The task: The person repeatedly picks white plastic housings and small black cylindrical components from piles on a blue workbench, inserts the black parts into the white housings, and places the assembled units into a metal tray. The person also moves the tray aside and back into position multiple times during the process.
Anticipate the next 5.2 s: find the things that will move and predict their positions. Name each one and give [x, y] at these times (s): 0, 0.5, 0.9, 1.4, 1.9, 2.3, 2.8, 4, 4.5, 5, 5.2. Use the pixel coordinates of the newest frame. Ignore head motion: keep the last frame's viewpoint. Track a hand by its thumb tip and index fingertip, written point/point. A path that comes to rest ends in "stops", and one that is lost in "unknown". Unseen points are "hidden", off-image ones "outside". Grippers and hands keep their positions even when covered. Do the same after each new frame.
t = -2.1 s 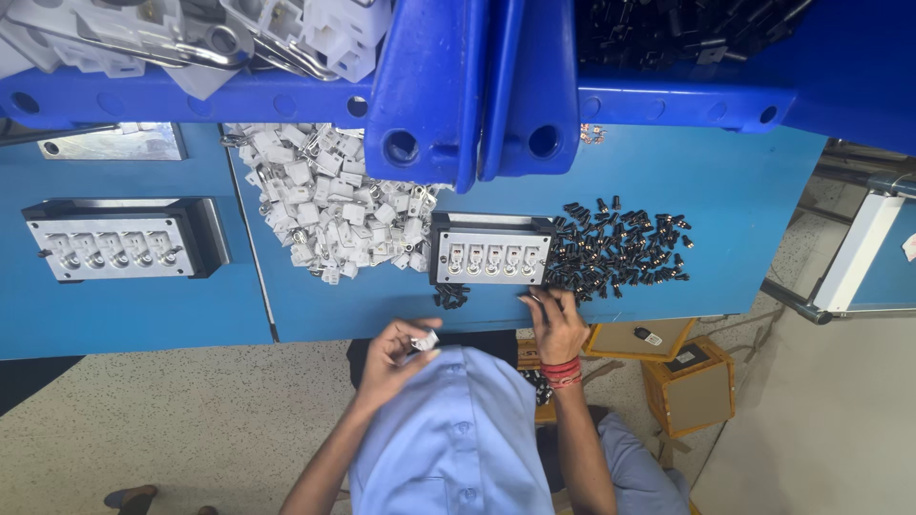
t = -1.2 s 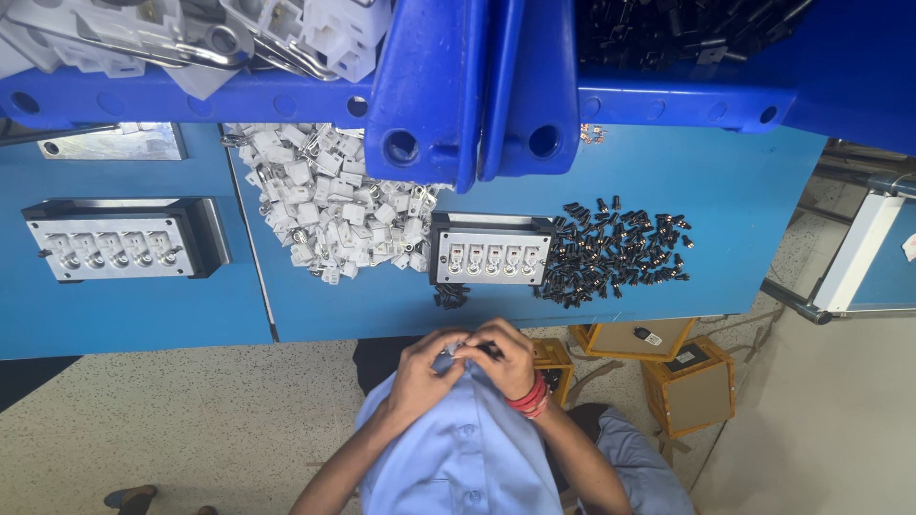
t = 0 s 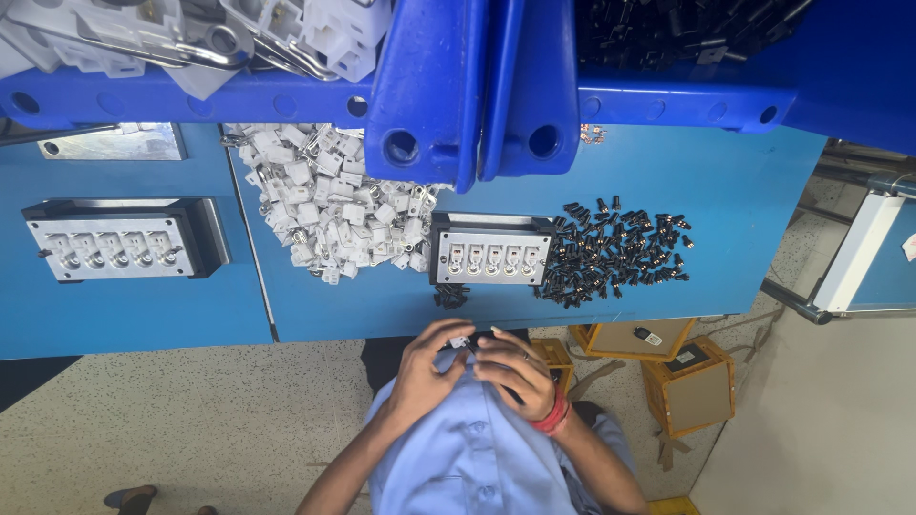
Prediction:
metal tray with five slots: [494, 257] [492, 257] [398, 323] [8, 272] [18, 256] stops
white plastic housing: [458, 342] [514, 337] [460, 336] [390, 334] [356, 294] stops
thin black hand tool: [507, 386] [531, 353] [487, 344] [431, 333] [373, 322] [591, 275] [600, 162] hidden hidden hidden [528, 351]
left hand: [465, 351]/[472, 322] [489, 293]/[474, 265] [390, 337]/[385, 321] outside [128, 307]/[123, 302] [476, 301]/[469, 277] [458, 293]/[453, 283] [460, 343]/[464, 331] [481, 332]/[485, 325] [515, 334]/[516, 332] [518, 344]/[512, 341]
right hand: [481, 374]/[480, 368] [504, 347]/[517, 328] [472, 338]/[481, 320] [392, 349]/[394, 321] [378, 335]/[376, 301] [579, 259]/[582, 254] [593, 168]/[595, 149] [470, 340]/[468, 326] [499, 343]/[500, 330] [523, 340]/[522, 331] [520, 352]/[512, 333]

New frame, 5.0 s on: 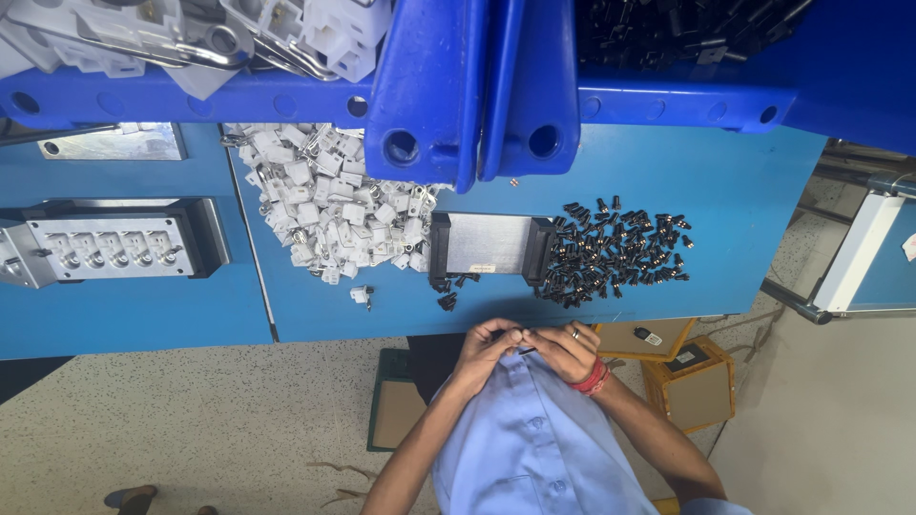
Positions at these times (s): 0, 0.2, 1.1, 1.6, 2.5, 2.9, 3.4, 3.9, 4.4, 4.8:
thin black hand tool: hidden [534, 351] hidden hidden hidden hidden hidden hidden [495, 366] [540, 306]
left hand: [520, 334]/[521, 332] [524, 345]/[517, 342] [455, 342]/[471, 327] [494, 358]/[486, 355] [466, 342]/[465, 335] [492, 348]/[485, 337] [487, 324]/[491, 305] [466, 350]/[470, 336] [480, 347]/[485, 346] [459, 314]/[450, 298]
right hand: [528, 340]/[528, 332] [526, 353]/[518, 333] [522, 237]/[521, 234] [492, 374]/[493, 352] [525, 238]/[521, 236] [492, 358]/[498, 344] [523, 311]/[536, 289] [520, 143]/[529, 151] [493, 354]/[481, 343] [518, 303]/[526, 288]

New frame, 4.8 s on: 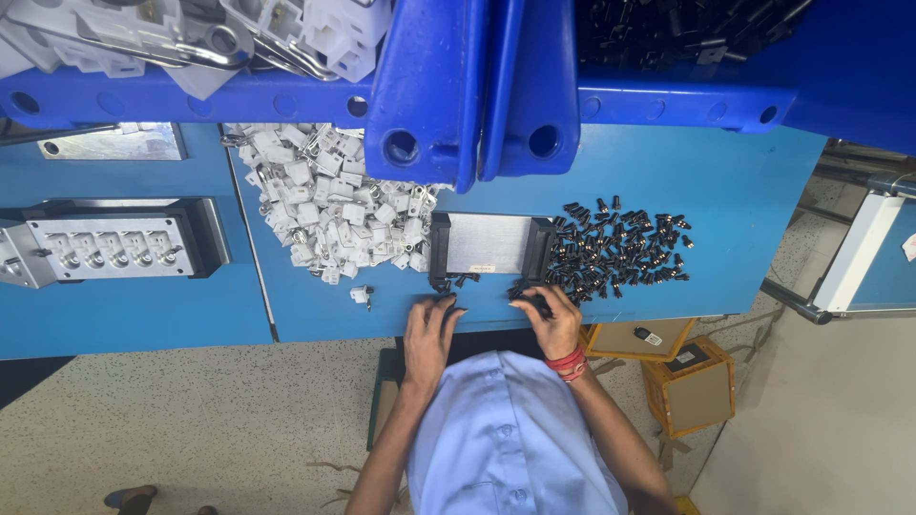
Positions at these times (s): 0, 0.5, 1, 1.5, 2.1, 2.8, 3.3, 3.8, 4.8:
thin black hand tool: [540, 306] [587, 177] [507, 367] [555, 307] hidden hidden hidden hidden [581, 197]
left hand: [458, 313]/[450, 297] [449, 325]/[443, 314] [487, 345]/[479, 321] [463, 296]/[474, 271] [462, 320]/[456, 311] [497, 377]/[497, 344] [528, 357]/[526, 330] [533, 354]/[527, 323] [454, 346]/[456, 332]
right hand: [518, 303]/[526, 288] [565, 167]/[575, 156] [503, 354]/[499, 345] [535, 302]/[548, 280] [577, 163]/[578, 154] [510, 381]/[512, 370] [543, 359]/[543, 352] [541, 356]/[536, 343] [551, 190]/[567, 172]

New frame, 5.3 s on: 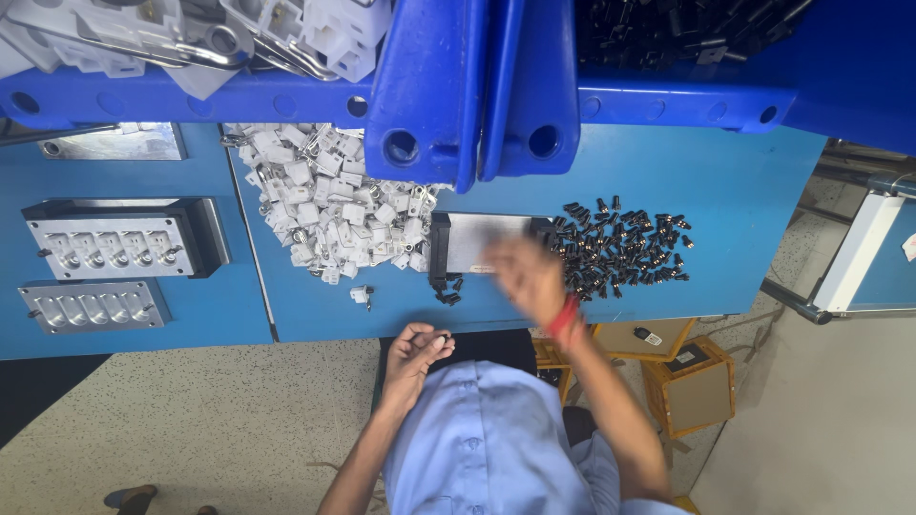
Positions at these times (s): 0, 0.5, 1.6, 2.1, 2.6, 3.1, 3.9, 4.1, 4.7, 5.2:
thin black hand tool: [547, 280] [510, 369] [694, 153] [635, 163] [609, 178] [538, 313] hidden hidden [483, 298] hidden
left hand: [439, 340]/[436, 329] [487, 353]/[470, 335] [450, 307]/[453, 287] [430, 317]/[434, 302] [420, 320]/[417, 310] [457, 314]/[462, 313] [490, 338]/[496, 339] [505, 340]/[507, 337] [430, 301]/[419, 296] [423, 331]/[419, 323]
right hand: [507, 255]/[495, 249] [506, 360]/[500, 349] [687, 157]/[696, 138] [613, 156]/[622, 147] [580, 176]/[590, 166] [518, 304]/[514, 289] [510, 345]/[503, 335] [518, 344]/[511, 332] [482, 309]/[464, 297] [471, 314]/[464, 306]

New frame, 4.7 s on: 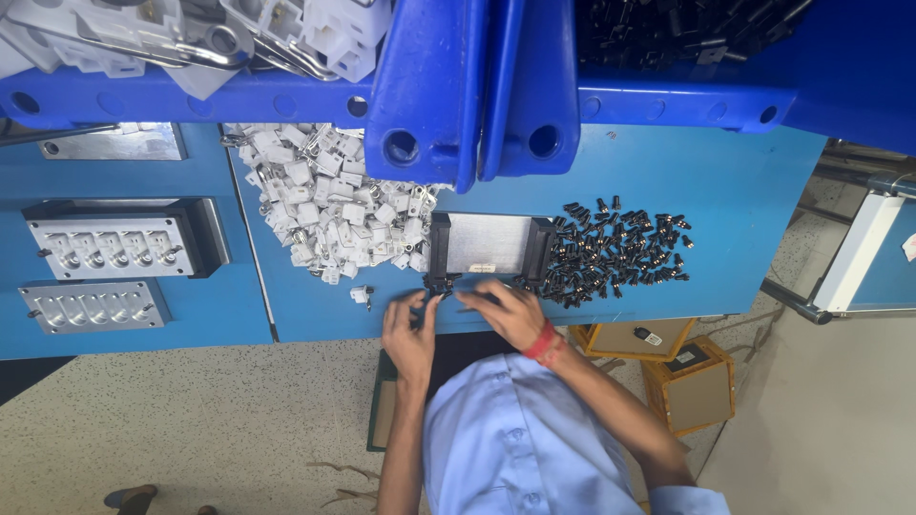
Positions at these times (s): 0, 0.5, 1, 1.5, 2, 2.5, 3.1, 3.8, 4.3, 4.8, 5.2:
thin black hand tool: [485, 298] hidden hidden hidden [628, 154] [572, 250] [505, 367] [623, 135] hidden hidden hidden
left hand: [432, 300]/[421, 295] [425, 330]/[421, 322] [479, 358]/[482, 349] [505, 338]/[498, 326] [445, 305]/[441, 294] [464, 333]/[465, 321] [486, 370]/[484, 351] [436, 322]/[435, 313] [481, 339]/[474, 324] [476, 329]/[469, 312] [456, 298]/[452, 285]
right hand: [484, 308]/[467, 296] [473, 313]/[467, 305] [491, 364]/[492, 354] [522, 351]/[521, 332] [597, 149]/[621, 135] [507, 347]/[511, 335] [495, 386]/[487, 352] [592, 118]/[613, 108] [509, 341]/[495, 332] [491, 339]/[493, 325] [582, 250]/[577, 244]

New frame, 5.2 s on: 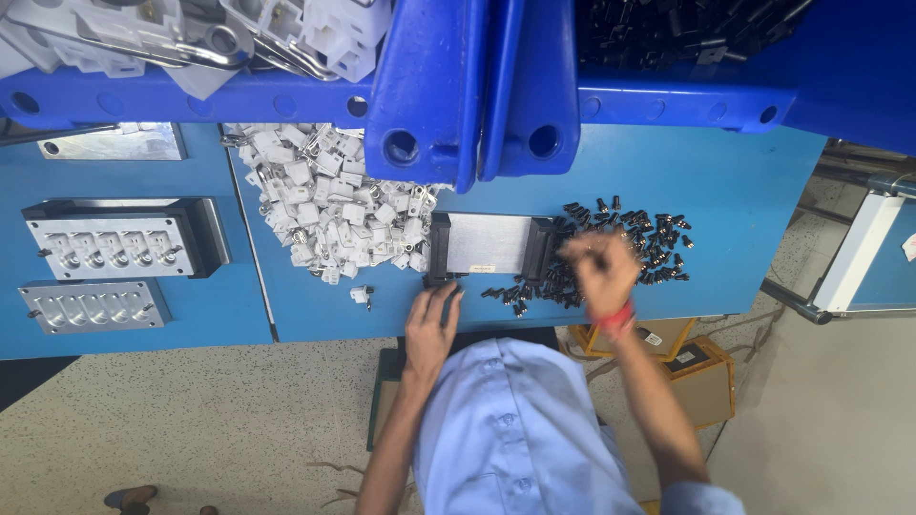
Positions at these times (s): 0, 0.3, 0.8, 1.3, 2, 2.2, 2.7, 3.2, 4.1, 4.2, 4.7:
thin black hand tool: hidden hidden hidden [499, 362] [644, 139] [644, 144] [646, 157] [647, 169] hidden hidden hidden
left hand: [456, 299]/[452, 285] [464, 327]/[462, 320] [491, 338]/[489, 330] [484, 377]/[487, 333] [433, 294]/[424, 287] [431, 295]/[423, 288] [424, 292]/[419, 284] [421, 292]/[417, 286] [415, 282]/[409, 282] stops
right hand: [583, 250]/[578, 244] [644, 46]/[646, 37] [492, 349]/[500, 332] [488, 384]/[483, 360] [615, 121]/[628, 116] [594, 101]/[598, 107] [557, 131]/[563, 114] [623, 155]/[622, 148] [719, 101]/[707, 109] [697, 112]/[689, 117] [667, 106]/[664, 102]

